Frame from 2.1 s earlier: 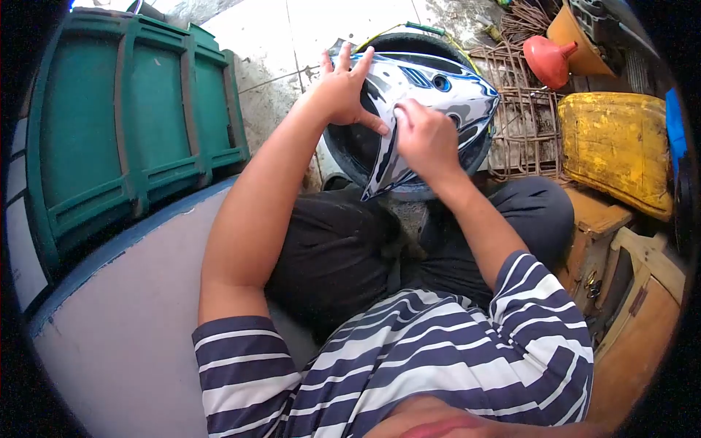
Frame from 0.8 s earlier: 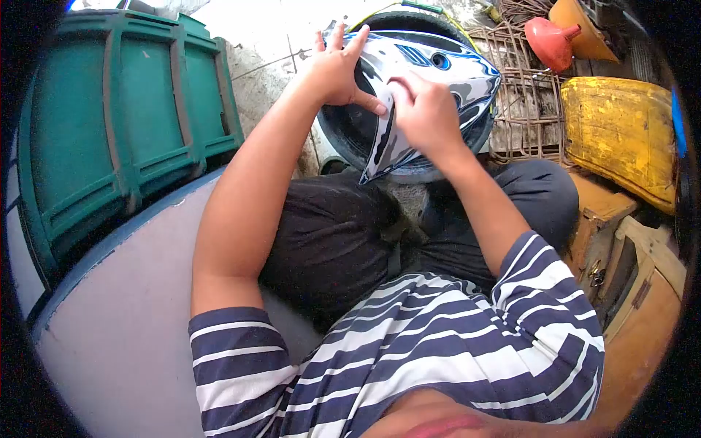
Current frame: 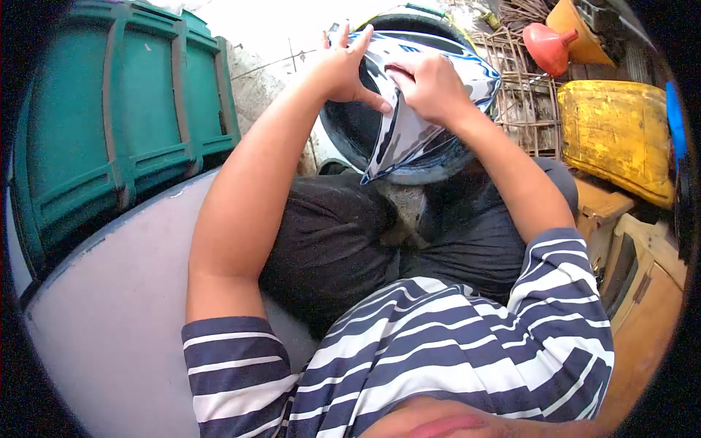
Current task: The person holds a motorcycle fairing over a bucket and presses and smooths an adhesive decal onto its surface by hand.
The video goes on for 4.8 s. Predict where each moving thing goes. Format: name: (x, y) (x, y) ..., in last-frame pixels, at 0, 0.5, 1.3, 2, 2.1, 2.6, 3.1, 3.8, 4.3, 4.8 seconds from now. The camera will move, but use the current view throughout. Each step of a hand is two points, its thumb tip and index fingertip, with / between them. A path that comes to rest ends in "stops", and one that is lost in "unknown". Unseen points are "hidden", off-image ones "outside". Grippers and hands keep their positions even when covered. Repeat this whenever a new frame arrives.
right hand: (390, 74)/(386, 65) (399, 73)/(394, 66) (405, 64)/(402, 57) (391, 73)/(390, 67) (405, 59)/(402, 54) (401, 59)/(397, 54) (396, 67)/(394, 61) stops

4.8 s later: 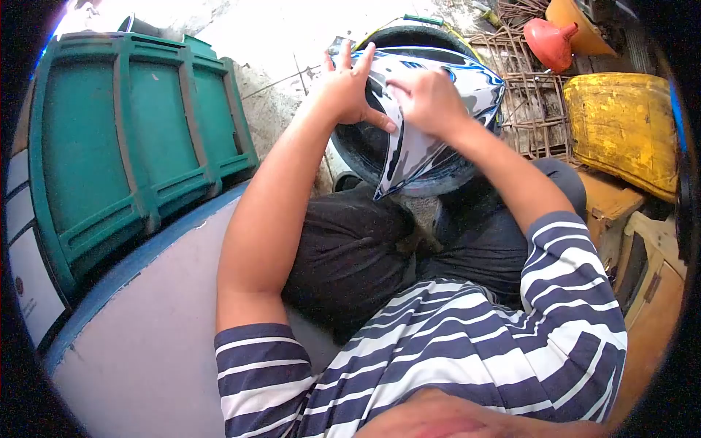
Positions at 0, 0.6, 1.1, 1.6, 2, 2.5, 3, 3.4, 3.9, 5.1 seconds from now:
right hand: (394, 87)/(392, 81) (394, 88)/(389, 80) (391, 92)/(387, 84) (393, 91)/(390, 82) (403, 77)/(400, 69) (404, 74)/(398, 66) (401, 83)/(396, 75) (395, 91)/(390, 83) (393, 95)/(388, 85) (398, 88)/(389, 80)

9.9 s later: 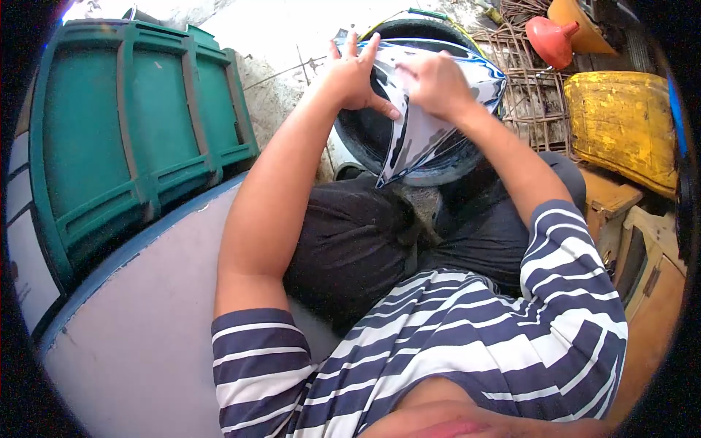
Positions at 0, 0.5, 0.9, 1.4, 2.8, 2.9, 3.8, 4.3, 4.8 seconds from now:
right hand: (399, 72)/(397, 66) (408, 67)/(406, 62) (395, 79)/(391, 74) (415, 74)/(406, 65) (409, 81)/(400, 74) (411, 88)/(401, 80) (407, 71)/(397, 67) (410, 77)/(401, 70) (407, 75)/(395, 66)

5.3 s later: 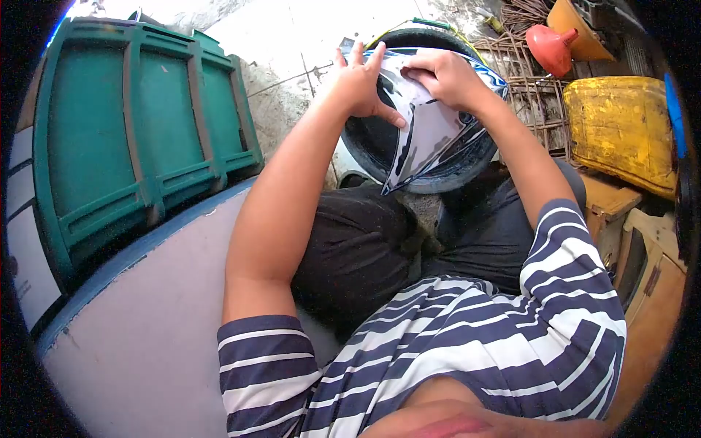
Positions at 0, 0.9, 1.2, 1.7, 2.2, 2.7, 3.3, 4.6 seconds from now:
right hand: (415, 75)/(402, 66) (412, 83)/(402, 74) (411, 84)/(400, 77) (409, 80)/(402, 70) (406, 84)/(397, 78) (400, 82)/(396, 74) (415, 73)/(407, 65) (411, 83)/(400, 75)

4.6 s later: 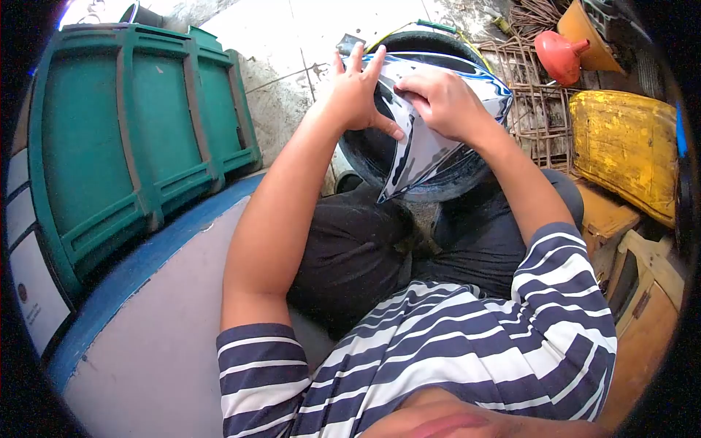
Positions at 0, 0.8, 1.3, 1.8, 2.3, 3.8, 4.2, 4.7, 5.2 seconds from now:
right hand: (412, 94)/(401, 85) (418, 83)/(411, 75) (412, 93)/(406, 84) (407, 97)/(399, 88) (416, 82)/(412, 73) (403, 96)/(399, 92) (414, 88)/(410, 79) (409, 92)/(404, 86) (400, 99)/(395, 92)

